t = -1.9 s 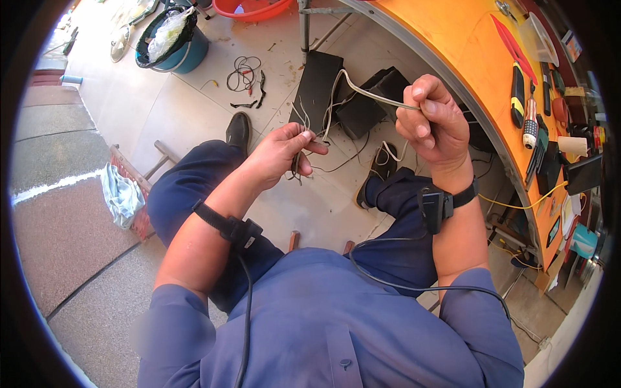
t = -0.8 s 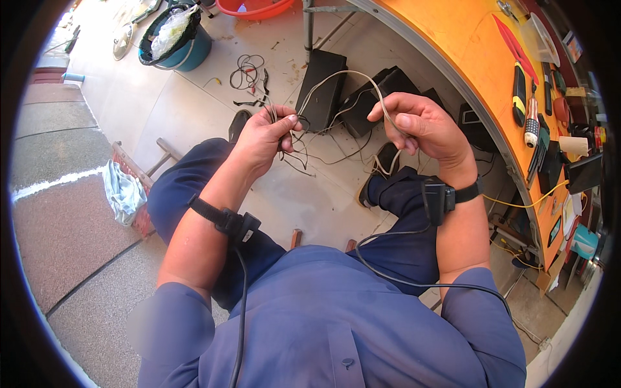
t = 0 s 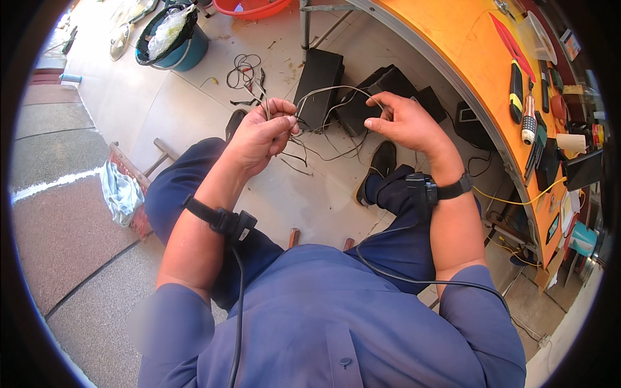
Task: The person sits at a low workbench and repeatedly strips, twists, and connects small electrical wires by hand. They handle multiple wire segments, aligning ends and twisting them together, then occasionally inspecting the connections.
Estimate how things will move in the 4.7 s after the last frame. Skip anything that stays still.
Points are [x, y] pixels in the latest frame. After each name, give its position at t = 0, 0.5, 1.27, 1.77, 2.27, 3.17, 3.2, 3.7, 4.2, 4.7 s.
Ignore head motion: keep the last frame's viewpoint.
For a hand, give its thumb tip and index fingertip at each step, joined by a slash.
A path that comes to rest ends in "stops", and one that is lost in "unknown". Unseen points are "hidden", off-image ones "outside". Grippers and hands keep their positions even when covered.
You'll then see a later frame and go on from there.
off-white speaker wire: [335, 87] [324, 125] [395, 152] [426, 164] [440, 177] [453, 184] [453, 183] [472, 171] [474, 160] [461, 169]
thin black wire: [332, 157] [307, 161] [383, 118] [449, 167] [481, 196] [498, 198] [498, 199] [518, 211] [520, 181] [502, 172]
left hand: [292, 118]/[293, 111] [306, 139]/[308, 131] [243, 104]/[254, 110] [147, 109]/[163, 110] [170, 111]/[175, 119] [169, 102]/[173, 108] [166, 102]/[172, 109] [142, 101]/[147, 104] [170, 89]/[173, 89] [233, 121]/[226, 124]
right hand: [368, 124]/[371, 106] [331, 152]/[323, 120] [440, 90]/[431, 92] [529, 159]/[520, 155] [564, 199]/[555, 187] [581, 226]/[575, 206] [581, 226]/[575, 206] [589, 217]/[583, 201] [596, 203]/[591, 186] [596, 224]/[592, 201]

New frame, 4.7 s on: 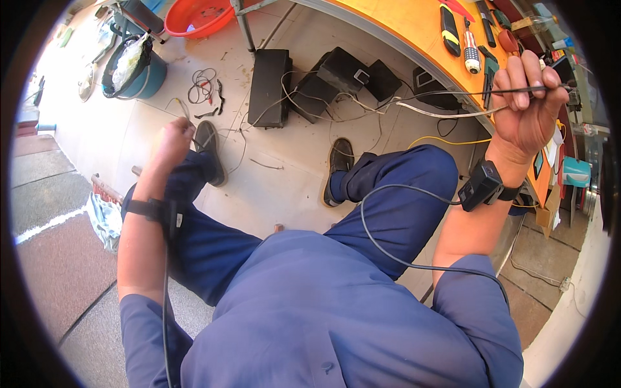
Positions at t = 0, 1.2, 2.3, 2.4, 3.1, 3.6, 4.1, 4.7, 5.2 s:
off-white speaker wire: [396, 101] [395, 105] [431, 126] [433, 126] [406, 141] [360, 144] [363, 169] stops
thin black wire: [441, 92] [432, 122] [443, 128] [446, 125] [448, 146] [419, 174] [401, 188] [397, 186] [387, 180]
left hand: [194, 127]/[189, 132] [291, 102]/[282, 104] [326, 84]/[334, 84] [328, 80]/[336, 80] [281, 129]/[270, 121] [282, 152]/[273, 140] [262, 136]/[256, 121] [273, 149]/[269, 135] [324, 185]/[320, 160]
right hand: [570, 106]/[551, 82] [552, 141]/[557, 164] [559, 168]/[561, 187] [556, 168]/[558, 186] [538, 218]/[519, 191] [509, 242]/[469, 213] [480, 195]/[448, 191] [469, 157]/[441, 169] [433, 141]/[413, 146]

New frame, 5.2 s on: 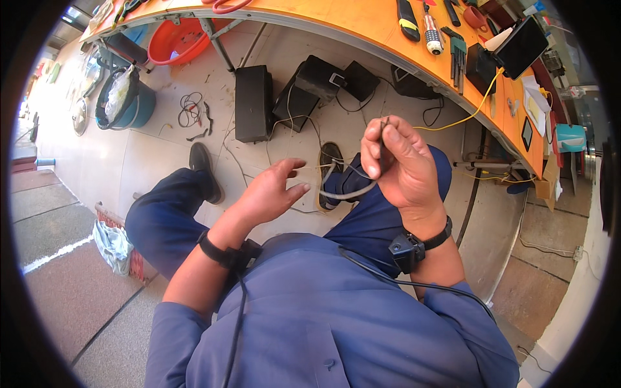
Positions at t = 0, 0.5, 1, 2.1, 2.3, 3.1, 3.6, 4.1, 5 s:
off-white speaker wire: [330, 167] [302, 151] [223, 141] [286, 121] [287, 126] [292, 125] [298, 117] [287, 143] [303, 138]
thin black wire: [354, 170] [279, 146] [279, 178] [293, 186] [292, 188] [292, 148] [295, 152] [298, 164] [286, 183]
left hand: [307, 187]/[302, 164] [295, 166]/[304, 160] [206, 156]/[224, 170] [289, 152]/[291, 149] [294, 155]/[297, 159] [287, 154]/[291, 159] [291, 175]/[293, 180] [301, 166]/[305, 170] [264, 143]/[268, 146]
right hand: [393, 125]/[375, 133] [308, 121]/[294, 120] [313, 129]/[319, 118] [293, 132]/[293, 140] [294, 137]/[292, 144] [302, 136]/[302, 143] [311, 122]/[305, 122] [306, 153]/[306, 158] [316, 138]/[317, 143]

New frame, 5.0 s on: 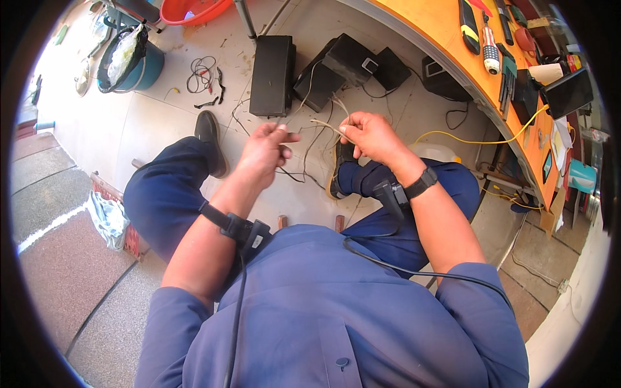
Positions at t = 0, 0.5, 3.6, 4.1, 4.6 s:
off-white speaker wire: [328, 126] [320, 133] [427, 110] [427, 121] [427, 170]
thin black wire: [303, 173] [307, 172] [320, 179] [355, 158] [299, 163]
left hand: [283, 125]/[287, 128] [289, 126]/[297, 126] [306, 141]/[312, 136] [346, 121]/[354, 121] [286, 96]/[295, 101]
right hand: [342, 128]/[342, 133] [349, 141]/[350, 142] unknown

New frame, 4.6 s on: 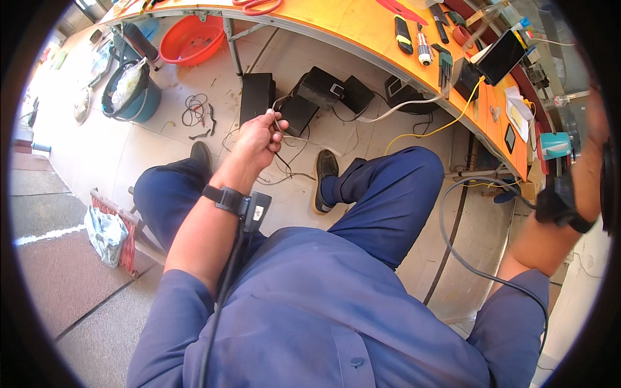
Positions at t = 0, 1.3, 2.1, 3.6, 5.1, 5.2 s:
off-white speaker wire: [374, 118] [285, 123] [276, 138] [311, 119] [213, 83] [212, 83]
thin black wire: [285, 167] [281, 167] [281, 168] [286, 180] [276, 166] [274, 166]
left hand: [272, 112]/[279, 115] [255, 113]/[263, 114] [271, 115]/[279, 115] [278, 205]/[281, 208] [187, 168]/[188, 179] [184, 167]/[186, 176]

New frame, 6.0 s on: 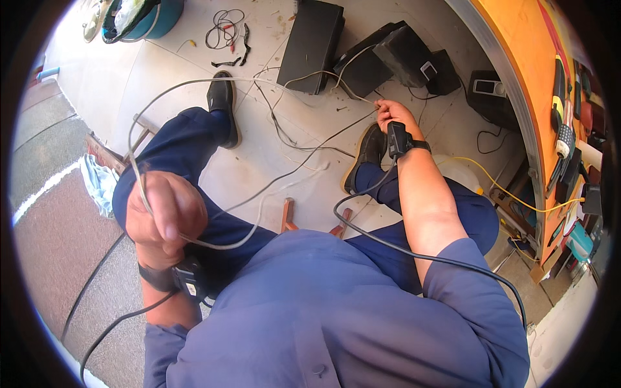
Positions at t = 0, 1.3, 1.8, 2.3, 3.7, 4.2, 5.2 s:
off-white speaker wire: [189, 81] [146, 76] [164, 80] [176, 82] [254, 62] [298, 78] [299, 79]
thin black wire: [303, 163] [290, 116] [294, 138] [295, 146] [316, 164] [363, 134] [357, 129]
left hand: [164, 239]/[166, 237] [147, 112]/[155, 105] [167, 115]/[174, 112] [184, 119]/[189, 117] [268, 121]/[277, 109] [364, 123]/[362, 114] [359, 100]/[360, 100]
right hand: [378, 99]/[377, 102] [403, 115]/[402, 110] [387, 124]/[389, 123] [373, 128]/[379, 129] [380, 113]/[381, 112] [381, 115]/[374, 103] [365, 129]/[357, 129]

